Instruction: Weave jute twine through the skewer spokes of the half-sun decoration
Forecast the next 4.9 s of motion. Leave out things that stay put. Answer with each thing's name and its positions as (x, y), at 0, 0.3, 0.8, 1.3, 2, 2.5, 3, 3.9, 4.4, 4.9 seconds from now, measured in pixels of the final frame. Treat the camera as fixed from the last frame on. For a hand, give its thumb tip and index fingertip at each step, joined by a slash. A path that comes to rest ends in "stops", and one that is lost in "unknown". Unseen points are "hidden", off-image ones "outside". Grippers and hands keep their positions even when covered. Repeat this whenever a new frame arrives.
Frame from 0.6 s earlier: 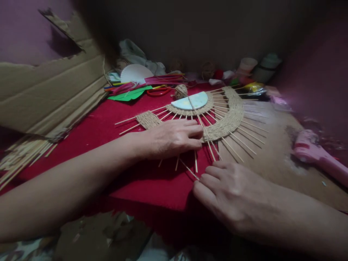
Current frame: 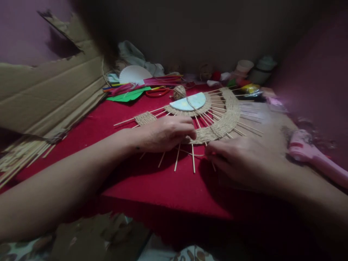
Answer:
half-sun decoration of skewers and jute: (191, 119) (191, 119) (190, 118) (189, 119) (188, 120) (189, 121) (188, 121) (182, 121) (179, 120) (178, 121)
strand of jute twine: (206, 155) (210, 141) (210, 138) (214, 141) (241, 162) (238, 161) (242, 169) (233, 137) (233, 143) (245, 149)
left hand: (187, 135)/(192, 142) (185, 132)/(188, 133) (201, 142)/(202, 126) (207, 145)/(210, 130) (208, 143)/(210, 128) (208, 146)/(210, 129) (205, 145)/(209, 128) (190, 144)/(199, 131) (197, 140)/(198, 134) (215, 142)/(208, 128)
right hand: (212, 154)/(213, 157) (213, 138)/(218, 144) (214, 137)/(212, 143) (220, 140)/(219, 147) (244, 161)/(255, 172) (247, 166)/(253, 177) (254, 169)/(249, 178) (239, 133)/(238, 141) (239, 141)/(233, 147) (251, 147)/(244, 151)

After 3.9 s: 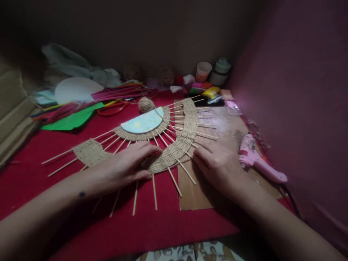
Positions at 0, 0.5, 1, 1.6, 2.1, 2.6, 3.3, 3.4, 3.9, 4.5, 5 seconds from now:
strand of jute twine: (193, 157) (193, 164) (202, 171) (204, 177) (206, 141) (200, 148) (190, 154) stops
left hand: (153, 173)/(161, 156) (157, 171)/(160, 160) (178, 164)/(172, 148) (177, 166)/(172, 149) (174, 165)/(171, 149) (170, 167)/(168, 152) (158, 168)/(163, 149) (158, 168)/(162, 150) (176, 206)/(181, 157) (190, 241)/(197, 190) (191, 231)/(196, 185)
right hand: (197, 153)/(198, 159) (197, 162)/(194, 167) (206, 169)/(203, 171) (212, 180)/(206, 179) (210, 141)/(208, 145) (205, 148)/(201, 149) (194, 155)/(190, 154) stops

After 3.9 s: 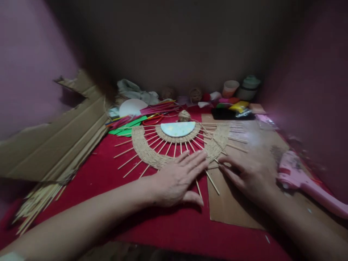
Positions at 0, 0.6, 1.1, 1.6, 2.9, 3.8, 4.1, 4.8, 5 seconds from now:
strand of jute twine: (219, 164) (217, 163) (217, 163) (217, 162) (239, 174) (234, 158) (232, 159) (225, 164) (226, 164)
left hand: (205, 210)/(210, 164) (223, 248)/(228, 198) (223, 240)/(226, 193) (208, 192)/(209, 170) (209, 164)/(204, 146) (204, 168)/(202, 150) (202, 176)/(203, 157) (186, 171)/(197, 157) (195, 165)/(199, 151)
right hand: (222, 165)/(219, 162) (222, 166)/(218, 162) (223, 165)/(218, 161) (222, 164)/(218, 162) (242, 171)/(242, 178) (239, 156)/(236, 162) (238, 159)/(234, 164) (230, 164)/(228, 170) (230, 164)/(228, 169)

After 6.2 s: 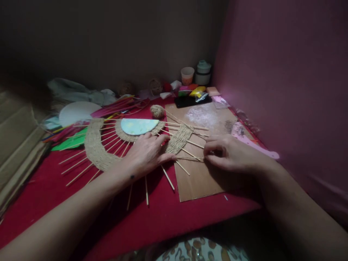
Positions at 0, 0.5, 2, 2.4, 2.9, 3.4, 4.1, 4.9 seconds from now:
half-sun decoration of skewers and jute: (139, 144) (139, 144) (137, 146) (138, 146) (137, 145) (138, 146) (136, 146) (133, 148)
strand of jute twine: (204, 158) (203, 160) (192, 137) (194, 135) (202, 143) (206, 136) (207, 132) (206, 128)
left hand: (178, 157)/(168, 140) (177, 156)/(168, 140) (172, 156)/(166, 139) (185, 152)/(179, 138) (185, 151)/(180, 139) (184, 152)/(179, 139) (183, 153)/(178, 139) (181, 154)/(177, 140)
right hand: (209, 157)/(207, 161) (207, 157)/(205, 162) (192, 135)/(192, 138) (197, 136)/(196, 141) (205, 142)/(205, 147) (210, 136)/(206, 139) (214, 135)/(209, 140) (211, 133)/(210, 137)

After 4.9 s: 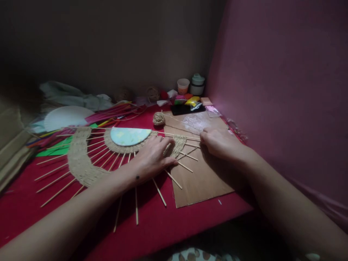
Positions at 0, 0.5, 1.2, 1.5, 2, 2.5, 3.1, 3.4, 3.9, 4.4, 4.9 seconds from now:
half-sun decoration of skewers and jute: (130, 154) (132, 156) (132, 155) (133, 155) (132, 155) (129, 153) (124, 152) (125, 153) (124, 163) (120, 166) (115, 168)
small ball of jute twine: (159, 120) (159, 120) (159, 120) (159, 120) (159, 120) (159, 120) (159, 120) (159, 120) (159, 120) (159, 120) (149, 113)
strand of jute twine: (201, 135) (191, 128) (195, 134) (193, 134) (192, 134) (195, 137) (198, 137) (194, 132) (184, 124) (178, 165) (152, 134)
left hand: (178, 160)/(173, 146) (179, 163)/(175, 147) (176, 162)/(175, 146) (176, 151)/(176, 142) (189, 140)/(185, 139) (185, 134)/(183, 135) (180, 131)/(185, 132) (183, 133)/(185, 134) (185, 139)/(185, 147) (169, 151)/(171, 155) (154, 150)/(160, 164)
right hand: (206, 140)/(204, 144) (197, 132)/(194, 134) (198, 138)/(196, 140) (196, 137)/(194, 139) (196, 136)/(194, 136) (198, 138)/(196, 138) (201, 138)/(199, 140) (195, 133)/(195, 136) (186, 126)/(185, 130) (168, 123)/(162, 117) (148, 121)/(147, 110)

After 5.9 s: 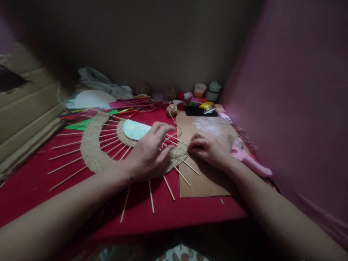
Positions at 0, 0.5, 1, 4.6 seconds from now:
strand of jute twine: (188, 149) (190, 145) (187, 160) (165, 174)
left hand: (173, 145)/(175, 133) (182, 156)/(177, 159) (184, 165)/(179, 168) (161, 200)/(153, 211)
right hand: (189, 149)/(188, 153) (192, 145)/(189, 146) (190, 158)/(189, 161) (170, 174)/(166, 181)

